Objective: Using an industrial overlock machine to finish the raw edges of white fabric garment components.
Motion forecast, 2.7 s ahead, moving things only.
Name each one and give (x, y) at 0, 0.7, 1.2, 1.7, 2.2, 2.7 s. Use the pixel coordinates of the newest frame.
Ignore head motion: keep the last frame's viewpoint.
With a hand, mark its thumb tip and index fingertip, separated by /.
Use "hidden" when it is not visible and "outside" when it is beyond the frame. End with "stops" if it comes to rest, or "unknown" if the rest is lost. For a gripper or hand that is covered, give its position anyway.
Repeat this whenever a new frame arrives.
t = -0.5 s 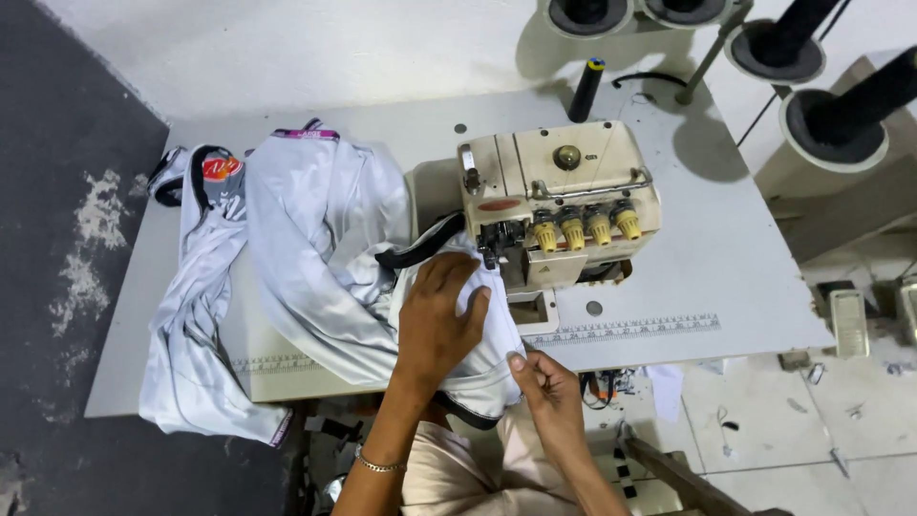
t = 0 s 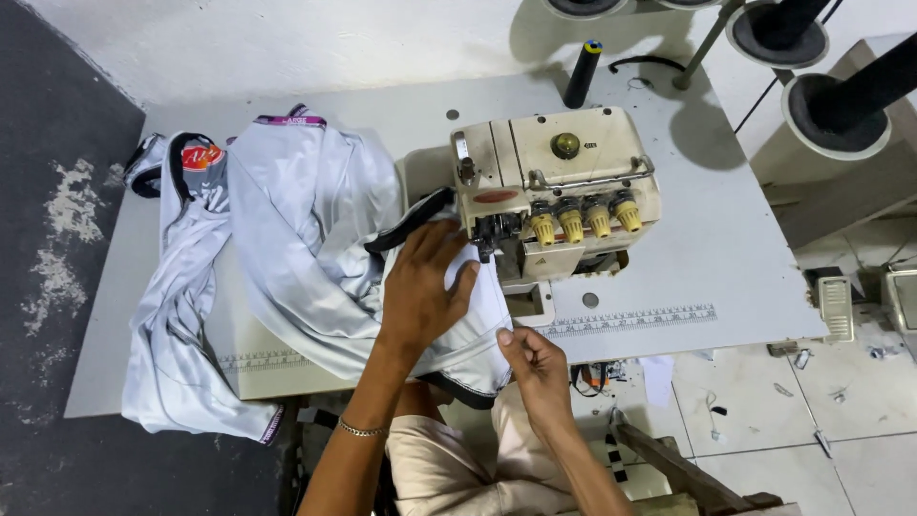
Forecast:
white garment with black trim: (375, 284) (359, 266) (369, 286) stops
left hand: (473, 262)/(468, 237) (461, 219)/(464, 200) (302, 327)/(295, 311) (459, 275)/(460, 265) (480, 291)/(470, 265) (474, 277)/(463, 246)
right hand: (502, 333)/(502, 358) (491, 305)/(483, 316) (476, 340)/(483, 332) (500, 374)/(495, 384) (505, 374)/(510, 393) (506, 355)/(509, 368)

